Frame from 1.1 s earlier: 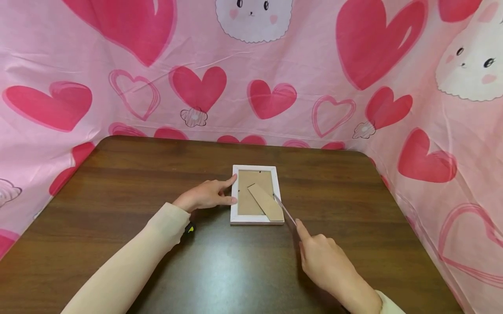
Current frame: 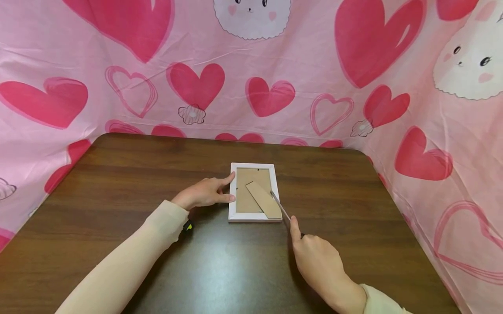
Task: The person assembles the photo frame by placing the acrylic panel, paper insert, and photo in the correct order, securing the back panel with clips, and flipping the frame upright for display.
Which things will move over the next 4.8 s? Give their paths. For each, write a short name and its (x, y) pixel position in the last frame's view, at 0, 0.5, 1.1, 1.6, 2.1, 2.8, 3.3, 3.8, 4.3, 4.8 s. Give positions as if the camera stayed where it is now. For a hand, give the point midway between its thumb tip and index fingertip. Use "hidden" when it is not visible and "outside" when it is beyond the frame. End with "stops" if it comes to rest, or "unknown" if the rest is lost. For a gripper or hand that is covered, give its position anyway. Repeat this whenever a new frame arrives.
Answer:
screwdriver with black and yellow handle: (293, 225) (294, 222) (294, 221) (298, 216) (321, 190) (314, 187) (312, 186) (310, 184) (307, 183) (306, 183)
right hand: (299, 232) (300, 229) (300, 226) (305, 220) (320, 195) (317, 189) (317, 190) (317, 188) stops

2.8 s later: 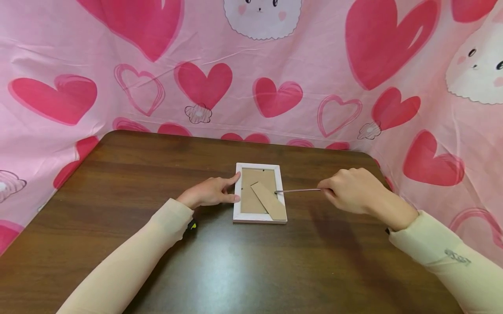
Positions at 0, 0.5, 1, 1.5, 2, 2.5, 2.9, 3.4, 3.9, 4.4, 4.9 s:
screwdriver with black and yellow handle: (321, 189) (319, 188) (317, 187) (314, 185) (313, 185) (315, 184) (314, 184) (316, 183) (315, 185) (314, 183) (310, 180)
right hand: (324, 192) (324, 192) (324, 191) (326, 189) (323, 189) (327, 188) (325, 188) (323, 188) (323, 189) (326, 187) (320, 183)

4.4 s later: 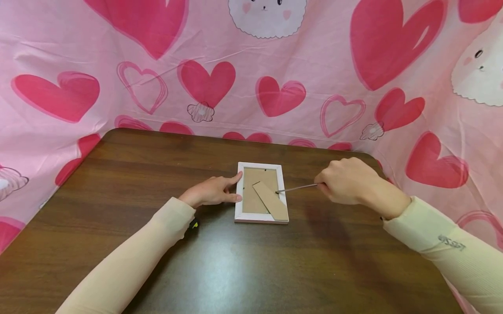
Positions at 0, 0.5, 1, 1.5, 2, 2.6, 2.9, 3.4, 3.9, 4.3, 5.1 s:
screwdriver with black and yellow handle: (317, 184) (313, 180) (304, 180) (326, 186) (326, 197) (324, 201) (323, 203) (321, 207) (334, 191) (343, 191) (339, 195)
right hand: (329, 188) (323, 184) (318, 181) (333, 192) (328, 204) (325, 205) (323, 207) (321, 210) (334, 197) (342, 194) (339, 198)

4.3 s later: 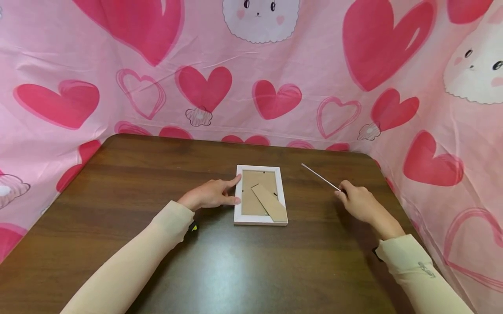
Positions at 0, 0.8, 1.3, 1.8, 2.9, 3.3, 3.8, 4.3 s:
pink and white photo frame: (259, 194) (259, 194) (259, 194) (259, 194) (260, 195) (256, 194) (253, 189) (250, 183)
left hand: (239, 190) (240, 190) (240, 189) (234, 186) (235, 209) (231, 204) (228, 196) (227, 188)
right hand: (340, 194) (337, 198) (335, 196) (308, 177) (281, 179) (276, 182) (274, 180) (272, 180)

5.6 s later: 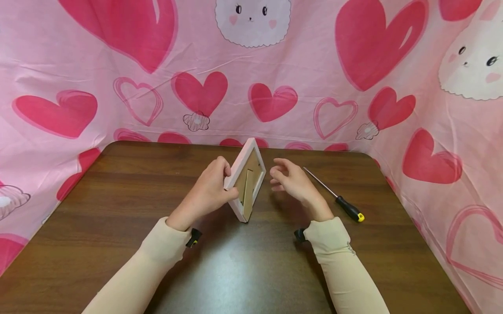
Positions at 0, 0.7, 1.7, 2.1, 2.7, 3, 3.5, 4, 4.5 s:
pink and white photo frame: (246, 180) (249, 179) (267, 179) (265, 184) (263, 189) (261, 189) (260, 191) stops
left hand: (230, 183) (239, 187) (264, 208) (258, 202) (248, 202) (247, 203) stops
right hand: (272, 166) (267, 165) (279, 158) (282, 161) (283, 167) (282, 169) (278, 176) stops

